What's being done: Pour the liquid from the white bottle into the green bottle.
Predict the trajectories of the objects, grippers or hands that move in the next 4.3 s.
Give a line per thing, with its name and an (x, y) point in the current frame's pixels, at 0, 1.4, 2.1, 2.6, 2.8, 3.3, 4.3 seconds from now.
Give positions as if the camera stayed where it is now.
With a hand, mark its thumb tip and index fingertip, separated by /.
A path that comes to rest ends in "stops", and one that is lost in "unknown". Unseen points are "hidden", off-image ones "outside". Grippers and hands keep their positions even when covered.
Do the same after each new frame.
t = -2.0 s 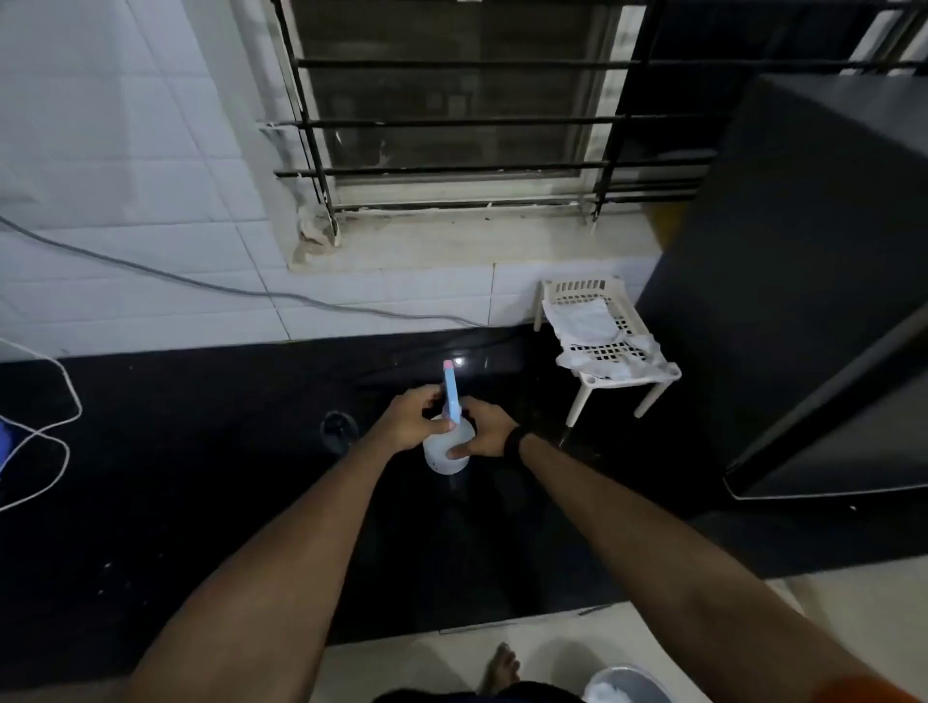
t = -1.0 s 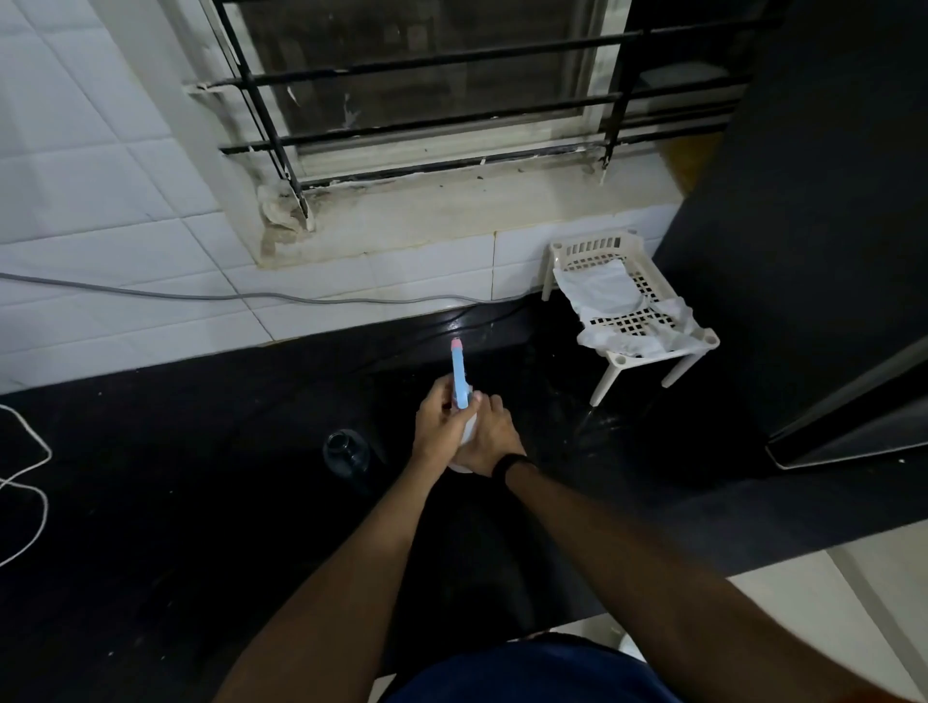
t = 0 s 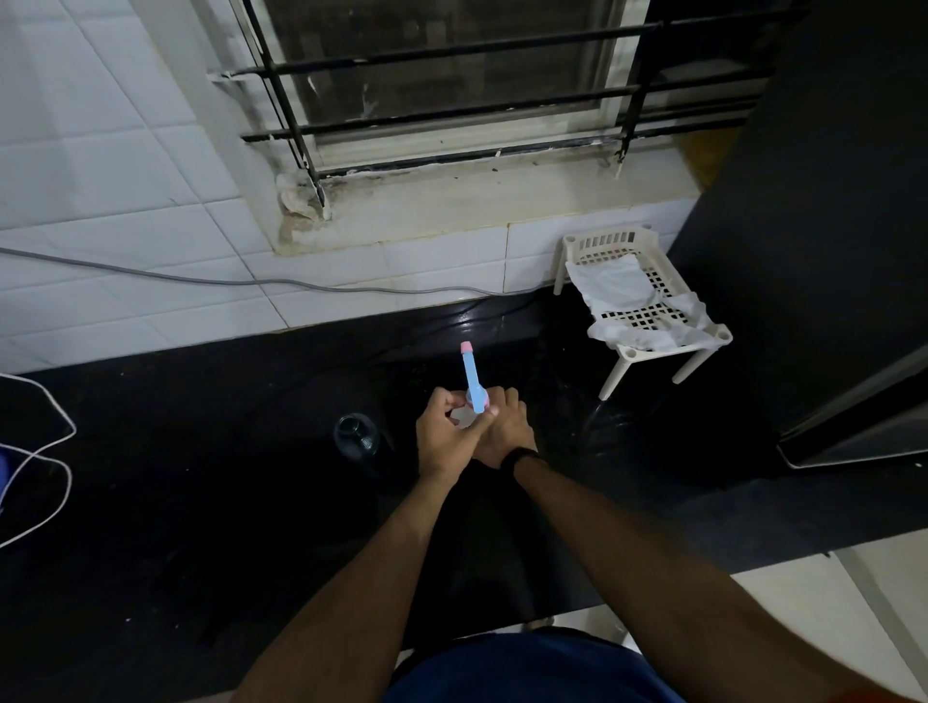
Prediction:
white plastic bottle: (465, 420) (469, 432) (446, 419) (442, 395) (439, 393) (442, 375) (443, 363)
dark green bottle: (360, 441) (360, 441) (379, 434) (403, 435) stops
blue and pink spray nozzle: (473, 380) (281, 433) (257, 427) stops
left hand: (494, 409)/(471, 401) (295, 454)/(279, 452) (400, 439)/(386, 406) (425, 445)/(413, 412) stops
right hand: (456, 430)/(481, 400) (445, 463)/(486, 414) (425, 449)/(452, 398) (441, 426)/(436, 379) (451, 426)/(434, 378) (458, 397)/(432, 368) (453, 378)/(426, 353)

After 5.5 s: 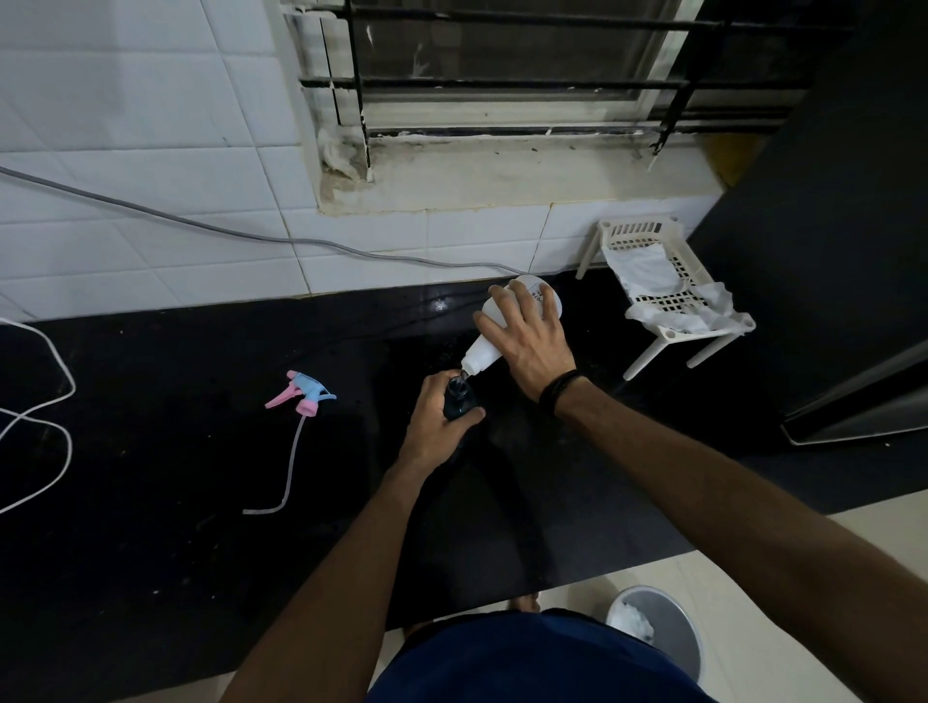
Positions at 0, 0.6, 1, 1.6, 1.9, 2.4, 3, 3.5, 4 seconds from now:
white plastic bottle: (506, 322) (508, 315) (509, 313) (509, 312) (508, 309) (509, 306) stops
right hand: (520, 336)/(490, 311) (528, 331)/(492, 305) (531, 327)/(493, 303) (530, 322)/(489, 299) (527, 321)/(491, 299) (527, 320)/(488, 297) (529, 316)/(490, 295) (529, 315)/(488, 293) (521, 314)/(484, 294)

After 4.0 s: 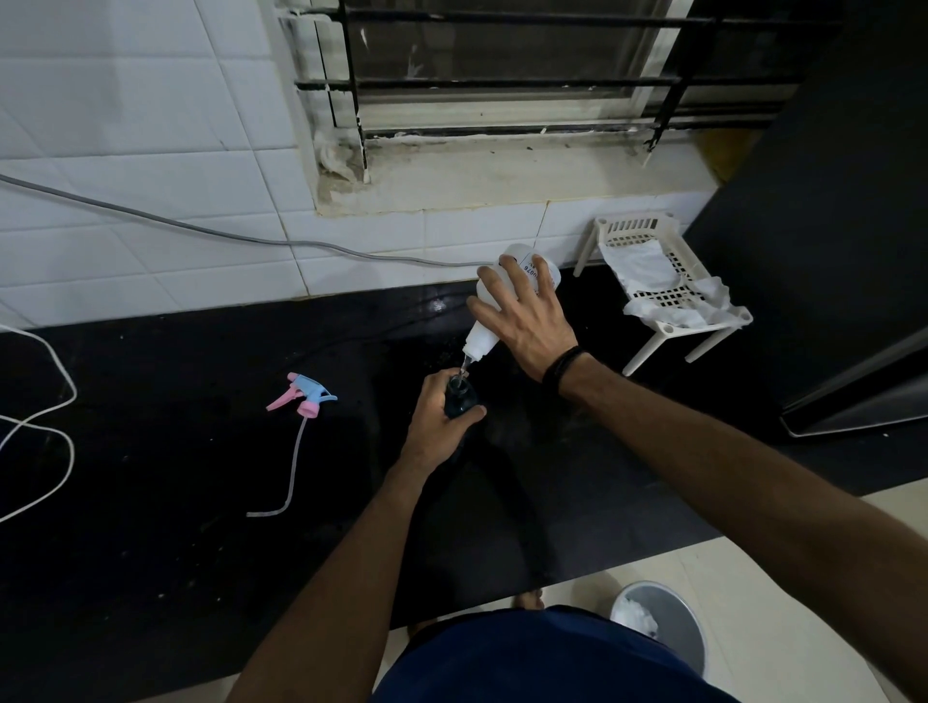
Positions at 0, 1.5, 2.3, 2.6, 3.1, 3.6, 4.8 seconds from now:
white plastic bottle: (506, 297) (503, 295) (500, 295) (498, 297) (497, 297) (494, 300) (485, 305)
right hand: (520, 311)/(483, 292) (518, 311)/(479, 293) (509, 316)/(471, 297) (507, 316)/(469, 302) (503, 317)/(466, 305) (494, 322)/(463, 315) (474, 328)/(451, 329)

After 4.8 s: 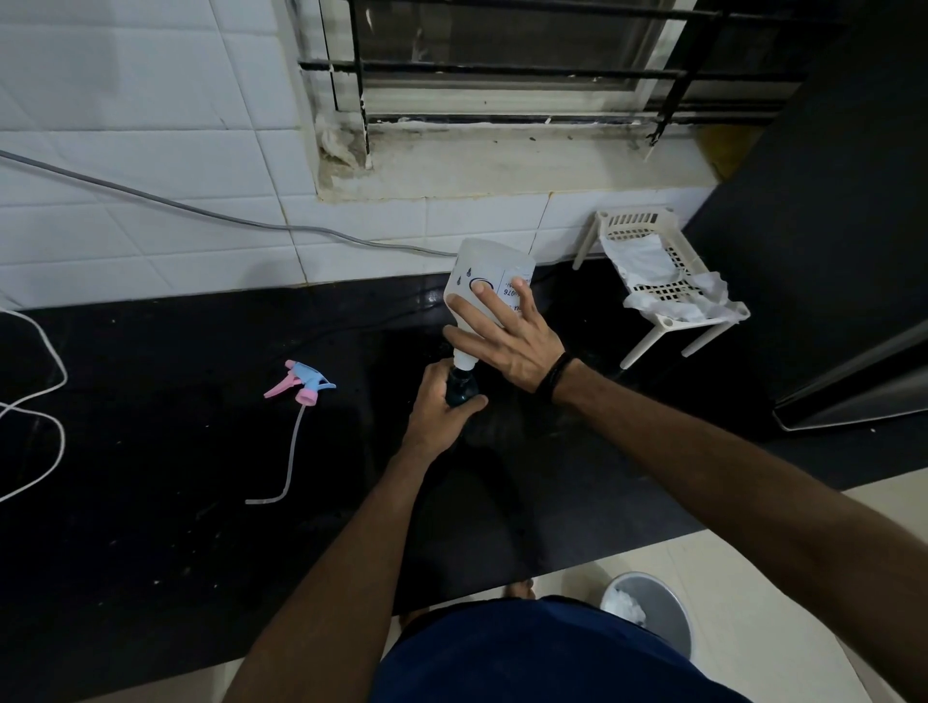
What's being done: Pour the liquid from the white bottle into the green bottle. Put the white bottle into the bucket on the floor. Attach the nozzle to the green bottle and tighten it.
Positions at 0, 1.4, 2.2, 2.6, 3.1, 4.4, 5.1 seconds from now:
white plastic bottle: (484, 296) (603, 511) (681, 652) (658, 636) (658, 636) hidden hidden
dark green bottle: (461, 390) (440, 403) (440, 403) (440, 403) (440, 403) (451, 390) (449, 392)
blue and pink spray nozzle: (304, 380) (304, 380) (304, 380) (304, 380) (304, 380) (303, 379) (332, 348)
left hand: (486, 399)/(464, 362) (618, 541)/(593, 497) outside/(739, 693) outside/(740, 696) (726, 665)/(696, 633) (332, 414)/(300, 400) (344, 353)/(347, 360)
right hand: (479, 317)/(456, 316) (675, 530)/(666, 522) (787, 667)/(798, 664) (796, 668)/(799, 657) (750, 574)/(743, 566) (433, 410)/(444, 371) (429, 405)/(442, 364)

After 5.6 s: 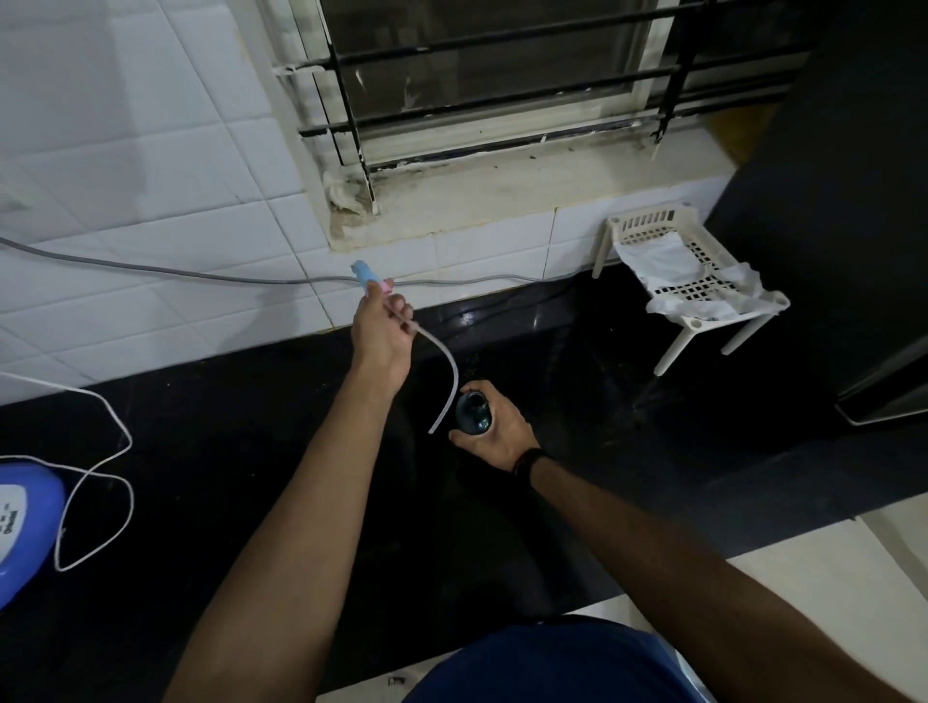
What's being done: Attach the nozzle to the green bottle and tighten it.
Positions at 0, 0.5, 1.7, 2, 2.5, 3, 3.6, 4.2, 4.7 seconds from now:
dark green bottle: (474, 415) (475, 422) (470, 424) (471, 433) (471, 434) (465, 430) (461, 420) (470, 406) (472, 407)
blue and pink spray nozzle: (371, 281) (393, 248) (458, 333) (484, 373) (488, 378) (483, 376) (499, 349) (472, 318) (449, 331)
left hand: (375, 286)/(395, 288) (397, 271)/(420, 267) (464, 363)/(468, 354) (487, 401)/(478, 395) (485, 405)/(474, 399) (485, 402)/(472, 391) (486, 381)/(483, 374) (478, 338)/(465, 342) (481, 339)/(473, 333)
right hand: (448, 435)/(461, 393) (456, 415)/(473, 361) (457, 430)/(466, 391) (458, 431)/(464, 392) (463, 428)/(467, 391) (451, 448)/(464, 397) (456, 438)/(465, 386) (445, 419)/(448, 357) (434, 415)/(446, 349)

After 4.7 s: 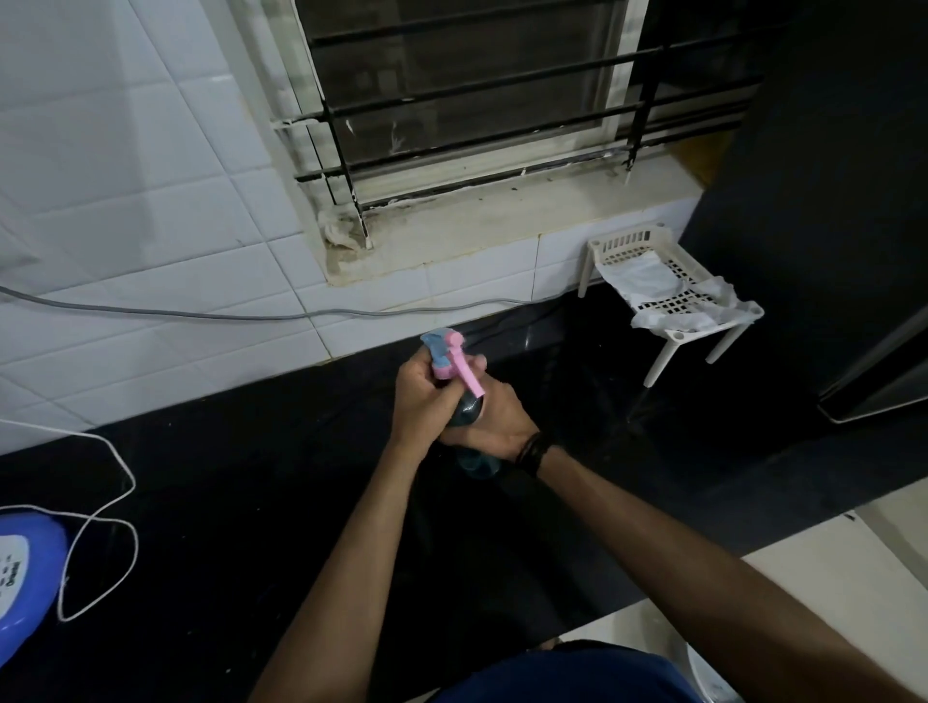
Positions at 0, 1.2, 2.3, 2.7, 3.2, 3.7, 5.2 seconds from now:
dark green bottle: (471, 429) (468, 416) (481, 445) (488, 438) (493, 426) (503, 459) (448, 532)
blue and pink spray nozzle: (448, 357) (407, 346) (453, 349) (457, 353) (462, 348) (473, 338) (454, 454)
left hand: (477, 363)/(470, 357) (456, 333)/(468, 351) (492, 363)/(487, 390) (488, 356)/(491, 365) (491, 345)/(498, 354) (500, 340)/(516, 341) (437, 495)/(446, 477)
right hand: (437, 438)/(445, 374) (429, 426)/(455, 375) (451, 459)/(450, 398) (454, 452)/(468, 397) (472, 454)/(473, 397) (499, 481)/(463, 451) (420, 514)/(448, 444)

